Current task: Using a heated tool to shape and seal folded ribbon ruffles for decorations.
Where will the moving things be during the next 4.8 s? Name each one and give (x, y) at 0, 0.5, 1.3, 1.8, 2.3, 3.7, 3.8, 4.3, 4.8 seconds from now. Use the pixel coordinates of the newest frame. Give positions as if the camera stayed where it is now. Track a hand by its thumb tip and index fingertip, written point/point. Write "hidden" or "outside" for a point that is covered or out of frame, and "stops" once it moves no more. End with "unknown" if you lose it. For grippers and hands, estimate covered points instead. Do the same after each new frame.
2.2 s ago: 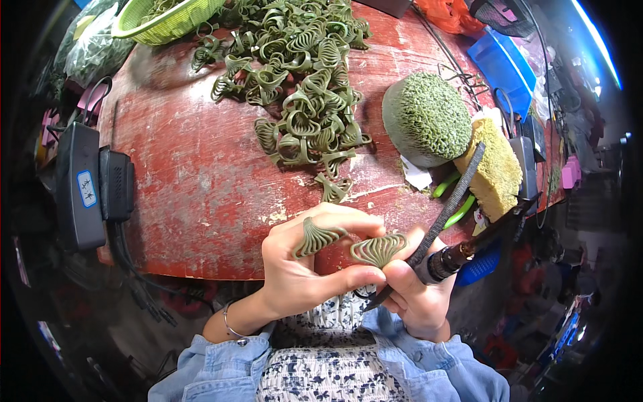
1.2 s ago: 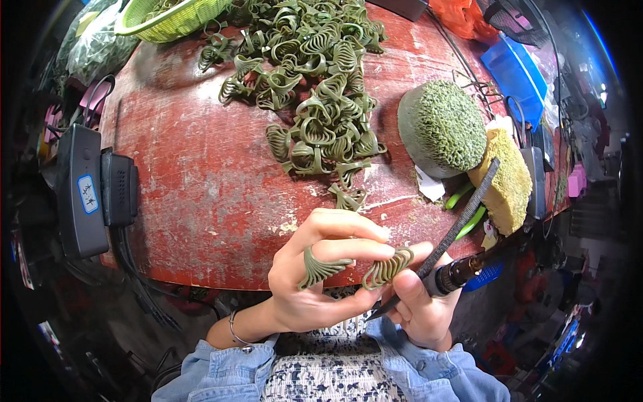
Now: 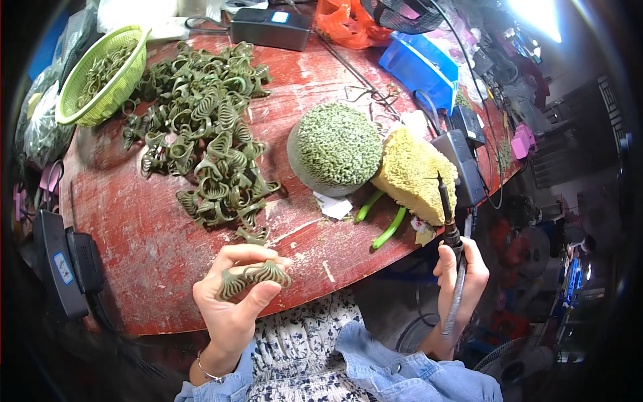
black soldering iron: (451, 231) (465, 241) (342, 275) (340, 272) (342, 274) stops
flat metal file blade: (457, 289) (460, 291) (368, 297) stops
green ribbed fan-shaped ring: (269, 273) (280, 266) (269, 255) (266, 254) (267, 256) (262, 256) (262, 256) (260, 256) (256, 254)
green ribbed fan-shaped ring: (232, 284) (233, 284) (229, 283) (227, 282) (226, 281) (220, 275) (220, 275) (216, 273) (213, 268)
left hand: (280, 281)/(276, 266) (284, 282)/(265, 261) (274, 271)/(251, 242) (266, 272)/(251, 244) (270, 272)/(252, 246) (261, 269)/(248, 241) (260, 269)/(246, 241) (256, 269)/(244, 240) (246, 267)/(245, 239)
right hand: (439, 247)/(448, 245) (452, 254)/(453, 254) (324, 295)/(347, 268) stops

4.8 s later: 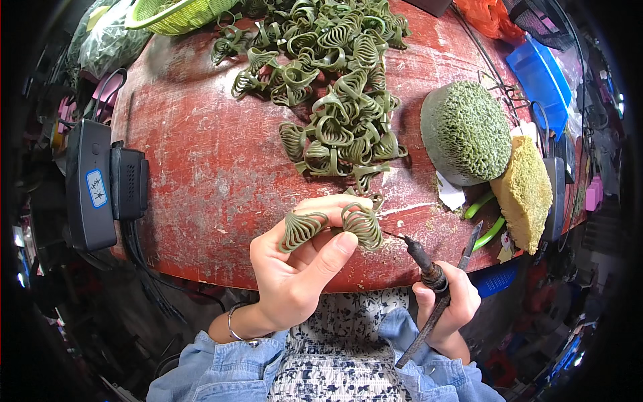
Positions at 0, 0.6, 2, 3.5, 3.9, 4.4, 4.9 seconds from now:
black soldering iron: (430, 271) (428, 271) (436, 271) (491, 268) (481, 253) (476, 294) (498, 287)
flat metal file blade: (442, 301) (442, 300) (444, 303) (469, 298) (468, 276) (475, 264) (479, 260)
green ribbed fan-shaped ring: (362, 225) (362, 224) (361, 237) (330, 277) (335, 279) (355, 285) (356, 282)
green ribbed fan-shaped ring: (301, 229) (303, 227) (307, 236) (324, 248) (327, 243) (355, 253) (368, 253)
green ribbed fan-shaped ring: (363, 195) (363, 195) (363, 195) (380, 257) (388, 260) (401, 263) (411, 280)
left hand: (346, 238)/(352, 203) (344, 236)/(352, 209) (354, 246)/(364, 229) (389, 286)/(382, 237) (394, 293)/(387, 241) (406, 285)/(406, 246) (403, 305)/(419, 256)
right hand: (401, 286)/(434, 264) (401, 284)/(433, 262) (409, 286)/(434, 264) (436, 283)/(421, 286) (438, 265)/(429, 243) (412, 288)/(416, 267) (435, 300)/(415, 294)

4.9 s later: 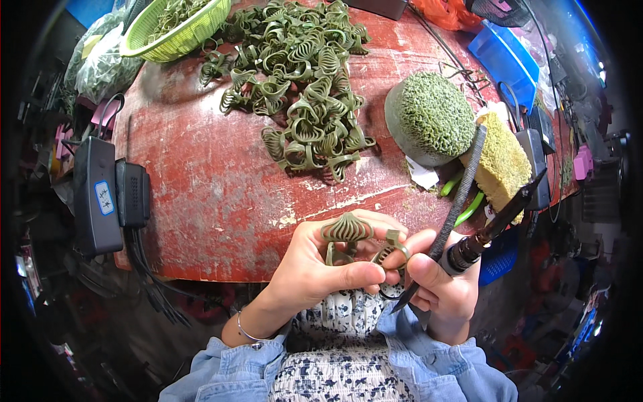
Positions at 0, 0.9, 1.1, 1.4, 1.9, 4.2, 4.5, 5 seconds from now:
black soldering iron: (474, 244) (490, 295) (494, 303) (483, 310) (496, 315) (461, 278) (463, 278) (477, 305)
flat metal file blade: (450, 221) (470, 280) (471, 275) (474, 291) (487, 292) (457, 243) (462, 246) (485, 270)
green ribbed fan-shaped ring: (340, 256) hidden hidden hidden hidden (345, 272) (352, 278) (351, 282)
green ribbed fan-shaped ring: (347, 229) (325, 253) (327, 250) (331, 261) (335, 273) (342, 239) (347, 259) (353, 251)
green ribbed fan-shaped ring: (391, 251) (369, 252) (371, 251) (373, 256) (384, 264) (393, 252) (393, 252) (406, 272)
left hand: (385, 272)/(395, 229) (384, 267)/(369, 239) (384, 264)/(370, 238) (386, 267)/(371, 243) (396, 283)/(377, 261) (399, 281)/(389, 231) (394, 269)/(388, 230) (407, 302)/(398, 241)
right hand: (413, 263)/(396, 263) (431, 274)/(420, 260) (449, 271)/(444, 246) (427, 281)/(419, 267) (456, 282)/(450, 270) (407, 275)/(407, 256) (413, 271)/(413, 249) (418, 279)/(425, 264)

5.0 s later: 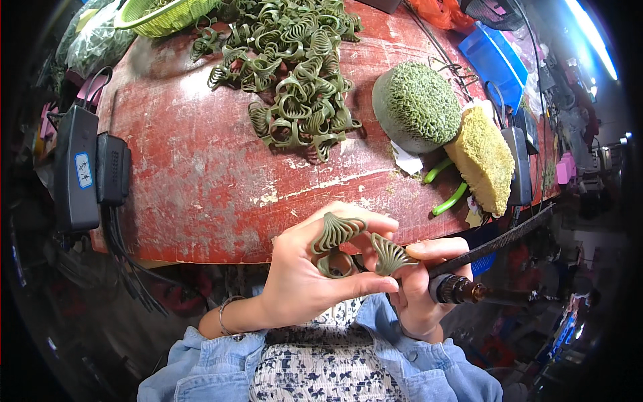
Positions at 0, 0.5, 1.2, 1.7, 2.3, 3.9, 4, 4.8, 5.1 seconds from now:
black soldering iron: (464, 290) (462, 290) (515, 265) (422, 224) (396, 234) (392, 239) (396, 242) (406, 237) (430, 225)
flat metal file blade: (472, 255) (476, 251) (493, 243) (436, 262) (415, 264) (413, 262) (414, 263) (418, 270) (428, 260)
green ribbed fan-shaped ring: (335, 264) (332, 265) (318, 260) hidden hidden hidden hidden hidden (307, 245)
green ribbed fan-shaped ring: (337, 231) (336, 237) (324, 236) (300, 212) (290, 193) (289, 193) (290, 193) (297, 200) (311, 222)
green ribbed fan-shaped ring: (391, 255) (387, 251) (381, 241) (346, 204) (329, 192) (328, 192) (329, 193) (342, 198) (366, 226)
left hand: (392, 286)/(383, 223) (384, 279)/(391, 232) (375, 265)/(379, 222) (335, 215)/(346, 184) (310, 189)/(331, 175) (314, 188)/(329, 177) (313, 189)/(328, 175) (321, 199)/(337, 183) (356, 230)/(362, 199)
right hand: (403, 263)/(410, 247) (407, 268)/(413, 244) (480, 233)/(479, 221) (393, 242)/(420, 222) (371, 254)/(396, 229) (368, 255)/(393, 228) (369, 257)/(394, 231) (376, 257)/(396, 232) (377, 246)/(382, 234)

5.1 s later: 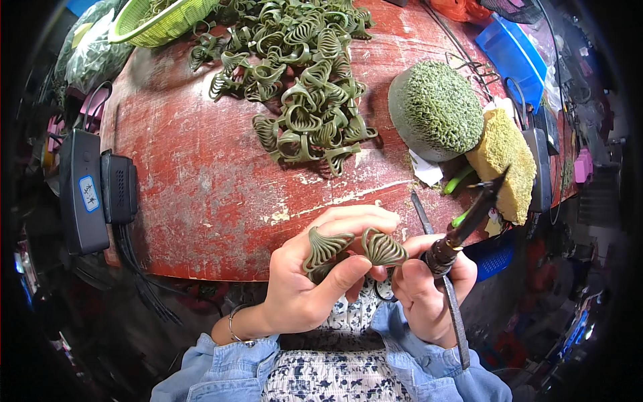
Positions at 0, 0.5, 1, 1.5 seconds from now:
black soldering iron: (450, 244) (461, 259) (433, 253) (418, 260)
flat metal file blade: (446, 281) (450, 294) (442, 285) (439, 284)
green ribbed fan-shaped ring: (320, 271) (320, 288) hidden hidden
green ribbed fan-shaped ring: (325, 247) (326, 259) (299, 234) (296, 225)
green ribbed fan-shaped ring: (383, 247) (388, 260) (351, 224) (343, 209)
left hand: (372, 260)/(380, 219) (374, 279)/(385, 232) (343, 237)/(351, 204) (332, 218)/(338, 191)
right hand: (395, 266)/(399, 252) (411, 277)/(409, 263) (395, 274)/(424, 236) (391, 274)/(419, 246)

